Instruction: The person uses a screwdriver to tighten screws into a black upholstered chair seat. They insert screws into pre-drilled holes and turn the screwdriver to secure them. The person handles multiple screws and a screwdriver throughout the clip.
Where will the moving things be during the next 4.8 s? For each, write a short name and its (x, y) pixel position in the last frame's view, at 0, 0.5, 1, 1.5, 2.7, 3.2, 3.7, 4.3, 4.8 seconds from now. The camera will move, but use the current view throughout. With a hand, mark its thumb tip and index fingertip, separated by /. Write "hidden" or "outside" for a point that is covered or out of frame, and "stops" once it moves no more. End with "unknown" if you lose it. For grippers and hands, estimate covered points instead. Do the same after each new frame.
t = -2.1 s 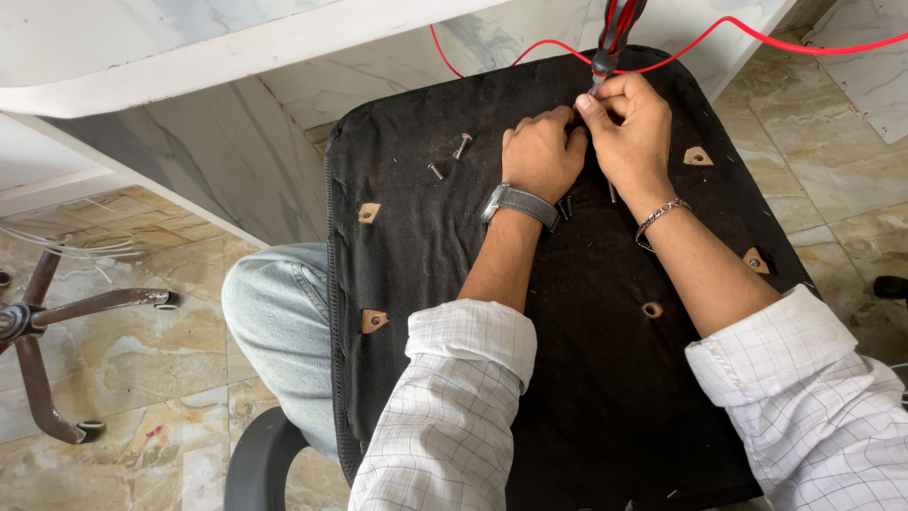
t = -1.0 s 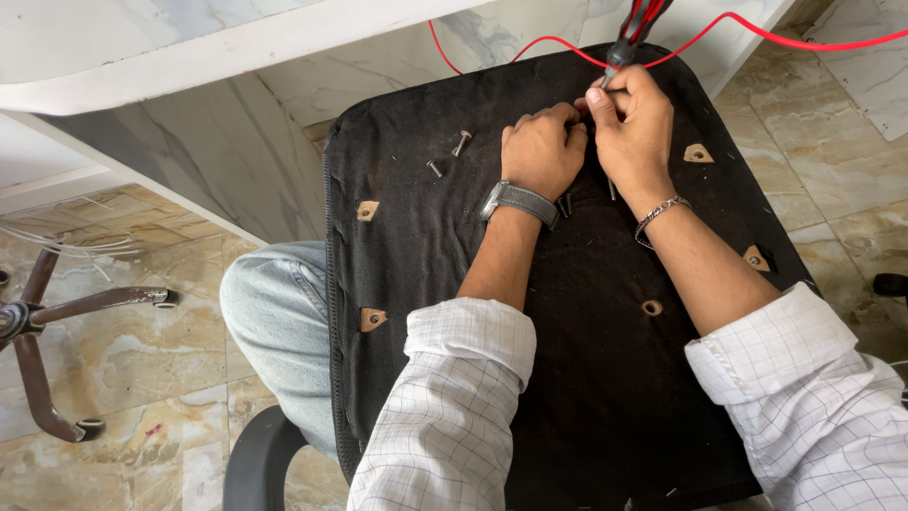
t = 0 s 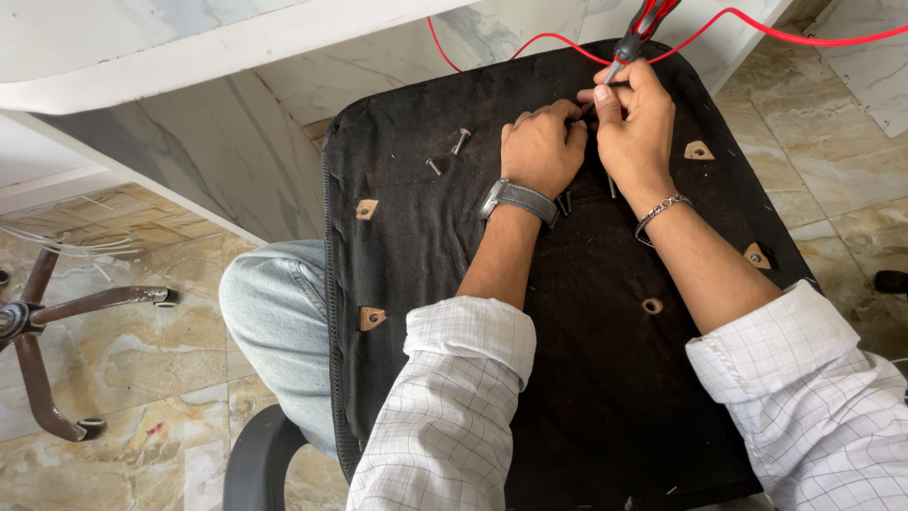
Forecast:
red and black screwdriver: (633, 41) (634, 38) (625, 37) (617, 42) (612, 43) (601, 44) (624, 37) stops
right hand: (599, 86)/(599, 78) (597, 87)/(600, 84) (593, 86)/(590, 90) (588, 90)/(599, 95) (584, 90)/(596, 101) (582, 93)/(590, 94) (592, 87)/(583, 84) (593, 88)/(581, 81) (589, 88)/(599, 92)

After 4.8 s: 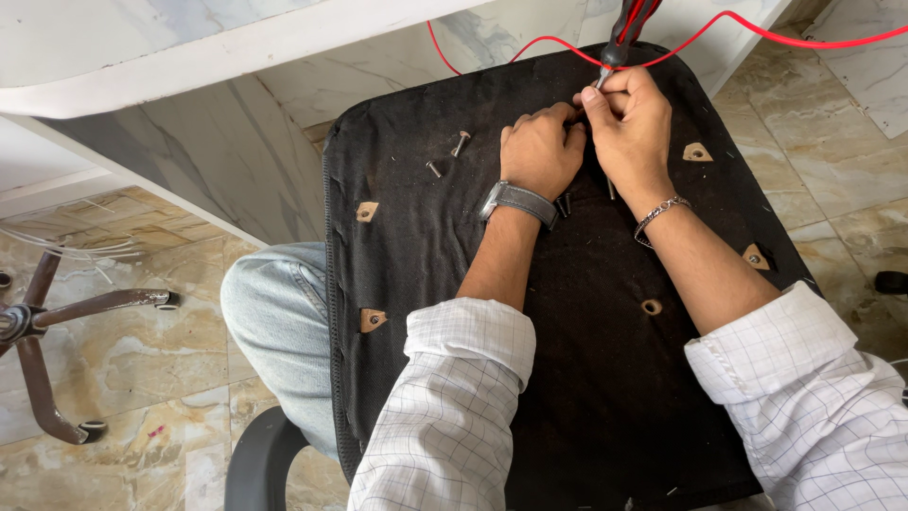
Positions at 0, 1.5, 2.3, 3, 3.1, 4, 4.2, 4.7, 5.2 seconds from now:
red and black screwdriver: (620, 43) (624, 41) (609, 43) (618, 42) (615, 43) (600, 44) (594, 48) (609, 45) (611, 44)
right hand: (588, 90)/(598, 93) (590, 89)/(594, 95) (586, 92)/(578, 95) (585, 91)/(597, 104) (584, 92)/(594, 104) (579, 93)/(587, 104) stops

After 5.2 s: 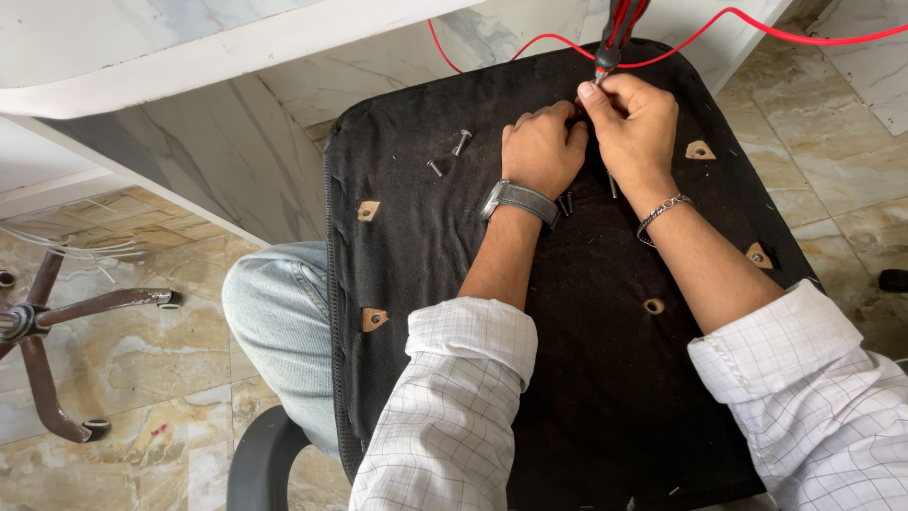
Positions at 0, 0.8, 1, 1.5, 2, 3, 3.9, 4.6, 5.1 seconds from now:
red and black screwdriver: (613, 43) (649, 39) (648, 38) (648, 39) (660, 38) (648, 37) (623, 45) (636, 44) (643, 44)
left hand: (582, 128)/(572, 116) (581, 130)/(572, 122) (584, 127)/(570, 120) (592, 120)/(566, 118) (601, 109)/(591, 122) (584, 128)/(562, 120) (583, 124)/(570, 119) (590, 113)/(571, 114) (588, 126)/(580, 120)
right hand: (584, 86)/(588, 97) (608, 81)/(606, 81) (605, 83)/(605, 81) (607, 83)/(605, 81) (618, 78)/(620, 81) (617, 75)/(620, 76) (592, 87)/(594, 87) (602, 79)/(607, 80) (610, 79)/(610, 82)

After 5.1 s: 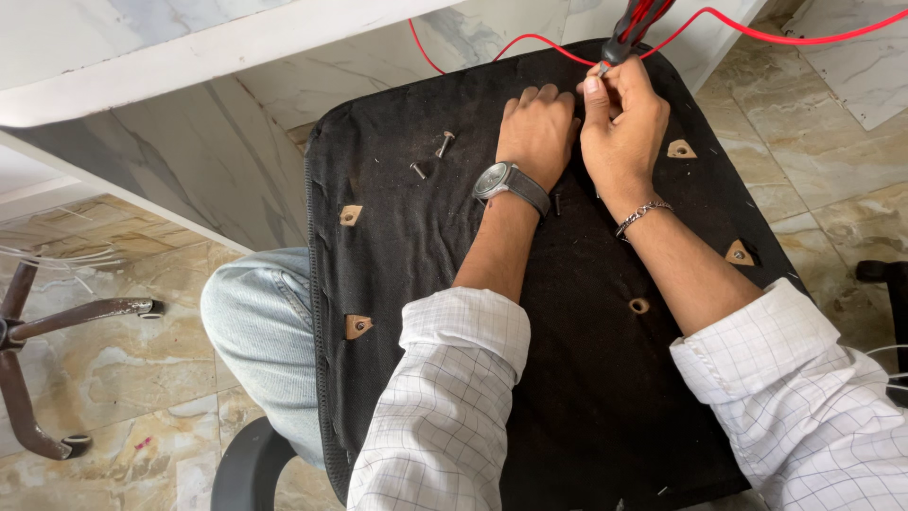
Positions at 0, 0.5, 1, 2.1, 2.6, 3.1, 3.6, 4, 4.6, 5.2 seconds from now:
red and black screwdriver: (623, 41) (620, 40) (621, 40) (605, 55) (595, 56) (591, 56) (579, 58) (569, 52) (597, 37) (586, 51)
right hand: (590, 77)/(590, 80) (591, 77)/(593, 81) (590, 82)/(594, 89) (570, 93)/(584, 93) (565, 94)/(575, 97) (558, 91)/(574, 97) (562, 93)/(566, 88) (557, 89)/(574, 93) (571, 83)/(580, 89) (561, 93)/(570, 98)

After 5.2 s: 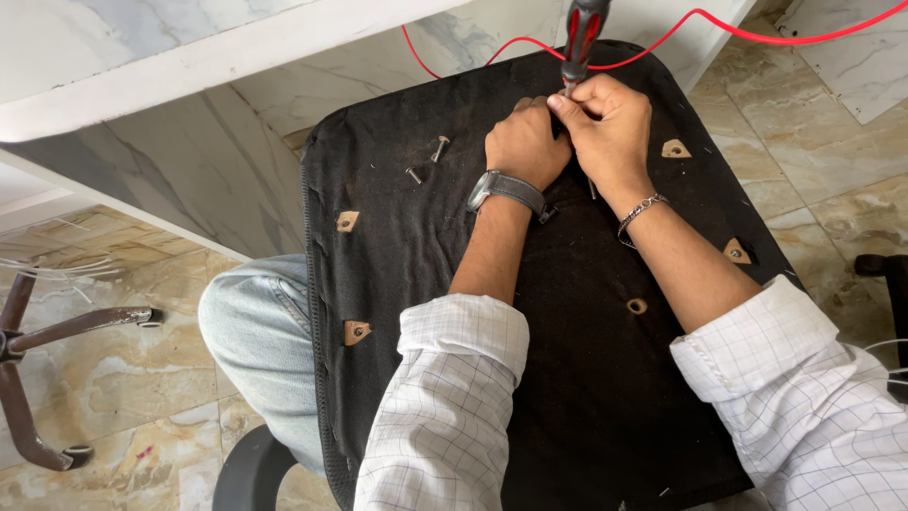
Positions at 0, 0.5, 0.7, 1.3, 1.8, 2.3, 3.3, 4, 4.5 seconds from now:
red and black screwdriver: (577, 54) (582, 48) (588, 45) (584, 45) (584, 52) (605, 44) (635, 52) (632, 52) (606, 54)
right hand: (554, 96)/(564, 101) (563, 95)/(564, 100) (560, 92)/(567, 96) (560, 93)/(564, 98) (563, 100)/(561, 102) (567, 98)/(566, 105) (583, 83)/(582, 84) (581, 88)/(580, 87) (565, 95)/(566, 98)

